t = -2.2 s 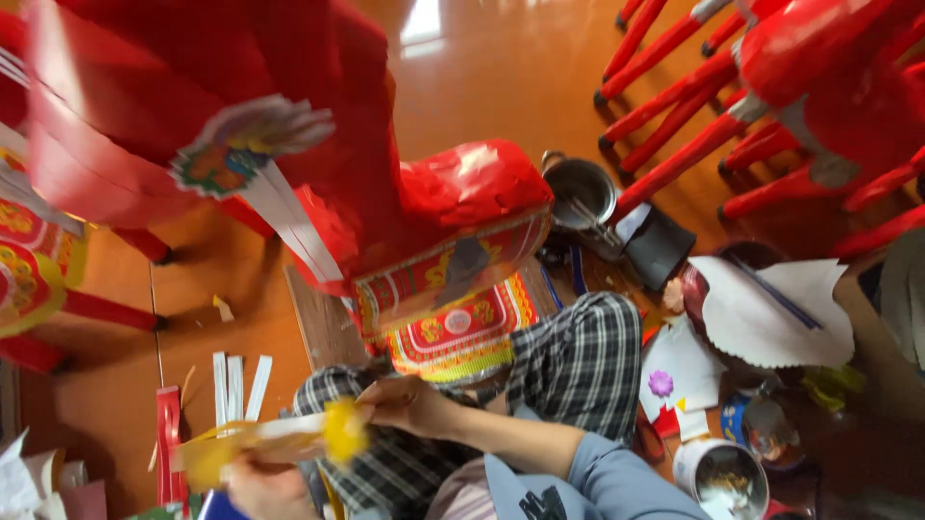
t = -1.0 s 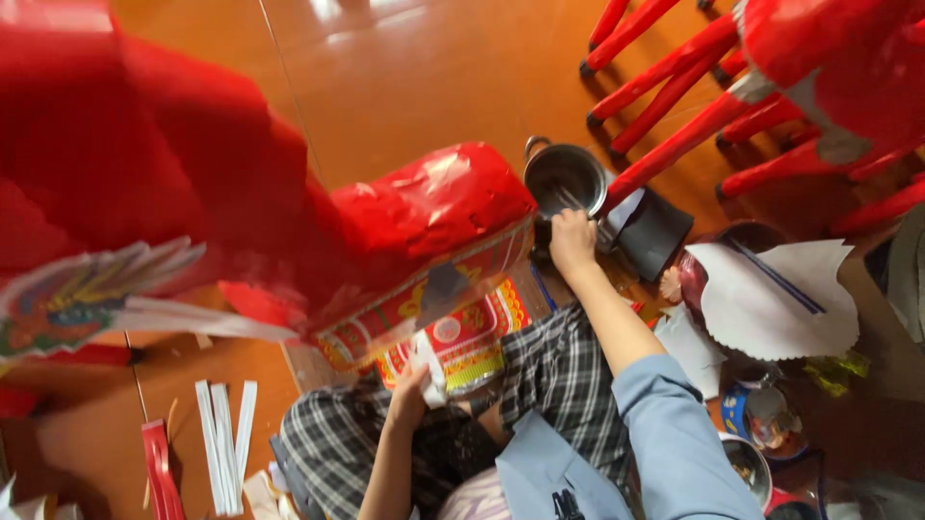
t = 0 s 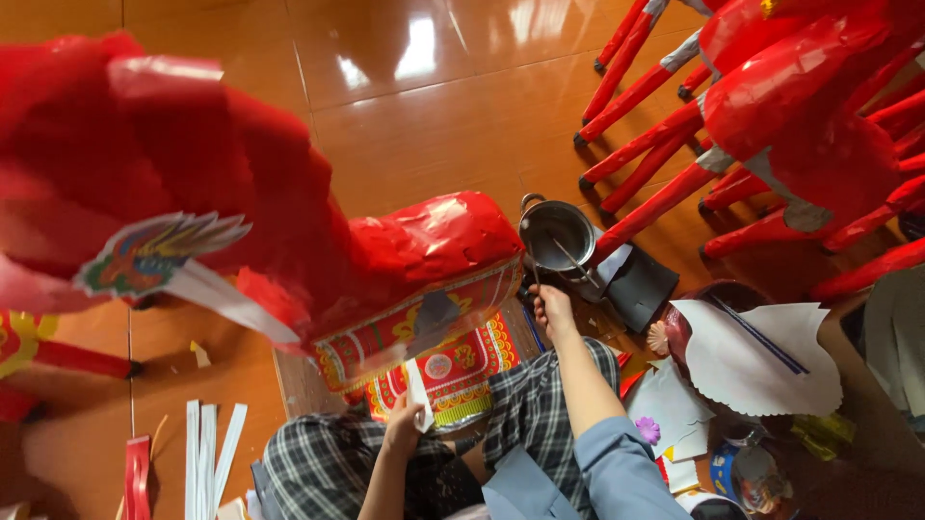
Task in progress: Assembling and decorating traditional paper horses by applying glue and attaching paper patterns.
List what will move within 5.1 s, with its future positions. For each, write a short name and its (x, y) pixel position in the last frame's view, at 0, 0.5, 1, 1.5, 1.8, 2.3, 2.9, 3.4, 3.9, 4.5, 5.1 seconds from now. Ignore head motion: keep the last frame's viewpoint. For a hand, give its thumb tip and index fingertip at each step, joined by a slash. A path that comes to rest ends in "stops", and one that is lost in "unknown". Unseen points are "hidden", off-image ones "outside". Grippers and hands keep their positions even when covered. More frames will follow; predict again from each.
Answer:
thin dark glue stick: (536, 277) (482, 342) (417, 419) (414, 386) (409, 378) (411, 377) (421, 412) (439, 440) (403, 409) (377, 401) hidden
left hand: (424, 403)/(421, 385) (437, 407)/(422, 388) (437, 410)/(423, 396) (444, 415)/(431, 400) (445, 417)/(434, 404) (442, 418)/(433, 404) (437, 412)/(430, 399) (430, 403)/(419, 396) (438, 411)/(430, 402) (429, 411)/(429, 409) (435, 411)/(425, 398)
right hand: (542, 289)/(532, 287) (551, 421)/(541, 418) (462, 421)/(449, 408) (446, 406)/(439, 388) (426, 380)/(433, 381) (443, 388)/(423, 368) (473, 428)/(445, 406) (493, 471)/(473, 452) (460, 434)/(437, 415) (402, 401)/(424, 401) (398, 397)/(399, 386)

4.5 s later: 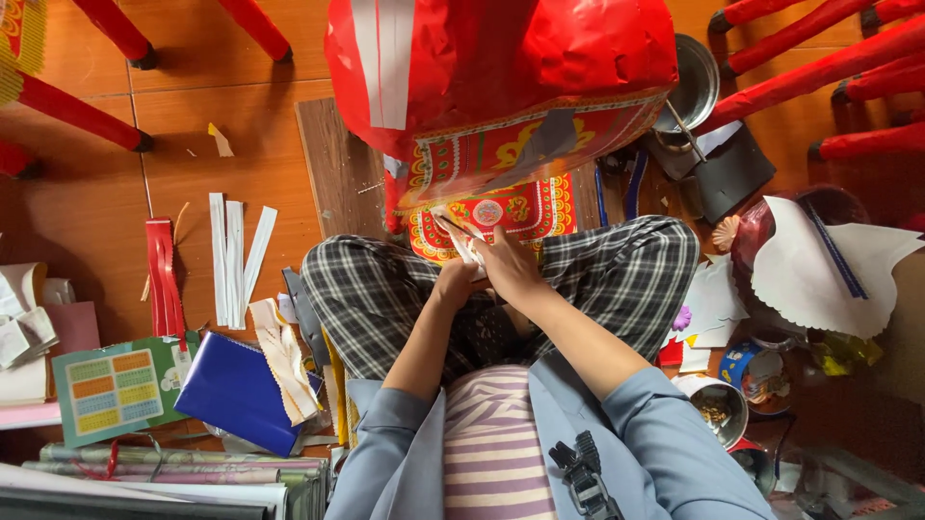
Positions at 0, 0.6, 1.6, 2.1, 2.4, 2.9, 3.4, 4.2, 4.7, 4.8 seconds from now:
yellow fringed paper mane strip with white backing: (460, 238) (449, 229) (463, 241) (468, 240) (461, 244) (468, 244) (466, 237) (490, 244) (517, 178) (522, 135)
thin dark glue stick: (460, 228) hidden (469, 241) (500, 262) (513, 284) (689, 178) (752, 144) stops
left hand: (476, 253)/(471, 252) (486, 255)/(473, 240) (479, 265)/(459, 231) (473, 250)/(473, 240) (470, 256)/(466, 247) (487, 270)/(476, 273) (475, 261)/(481, 247) (458, 275)/(455, 245) (358, 257)/(306, 197) (328, 241)/(250, 196)
right hand: (470, 236)/(488, 241) (457, 231)/(458, 220) (505, 278)/(481, 254) (538, 300)/(523, 271) (551, 316)/(532, 301) (690, 233)/(682, 213) (613, 209)/(593, 187) (574, 260)/(560, 260) (779, 154)/(779, 120) (828, 75)/outside

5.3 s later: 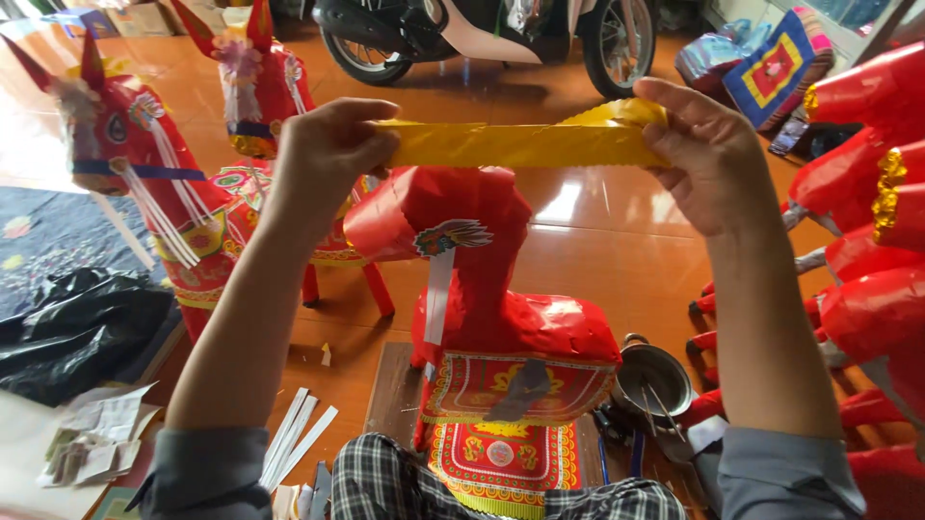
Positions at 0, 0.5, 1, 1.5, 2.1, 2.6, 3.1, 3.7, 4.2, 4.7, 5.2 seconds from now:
yellow fringed paper mane strip with white backing: (520, 143) (538, 147) (537, 153) (526, 171) (517, 183) (503, 180) (495, 181) (489, 177) (493, 175) stops
left hand: (393, 142)/(394, 115) (429, 150)/(432, 143) (436, 149)/(438, 147) (434, 153)/(434, 153) (432, 157)/(470, 150) (425, 157)/(433, 154) (424, 157)/(430, 152) stops
right hand: (647, 128)/(646, 89) (645, 141)/(632, 119) (643, 150)/(635, 132) (619, 205)/(615, 192) (598, 238)/(593, 228) (571, 255)/(568, 246) (521, 268)/(518, 262) (510, 269)/(507, 258) (518, 275)/(530, 239) (513, 262)/(525, 244) (519, 267)/(541, 237)

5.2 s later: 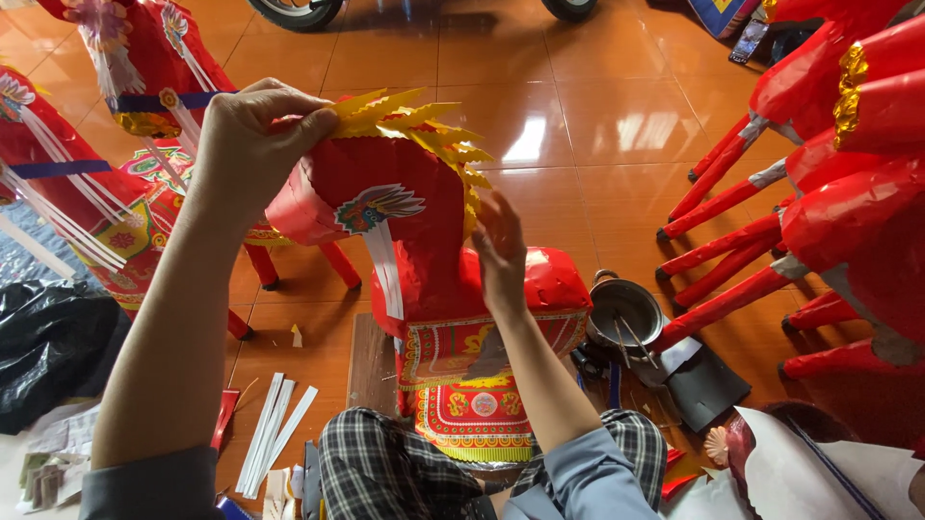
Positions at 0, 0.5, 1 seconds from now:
left hand: (333, 116)/(336, 114) (332, 118)/(334, 101) (324, 115)/(302, 61)
right hand: (471, 230)/(491, 192) (465, 229)/(479, 196) (468, 241)/(477, 213)

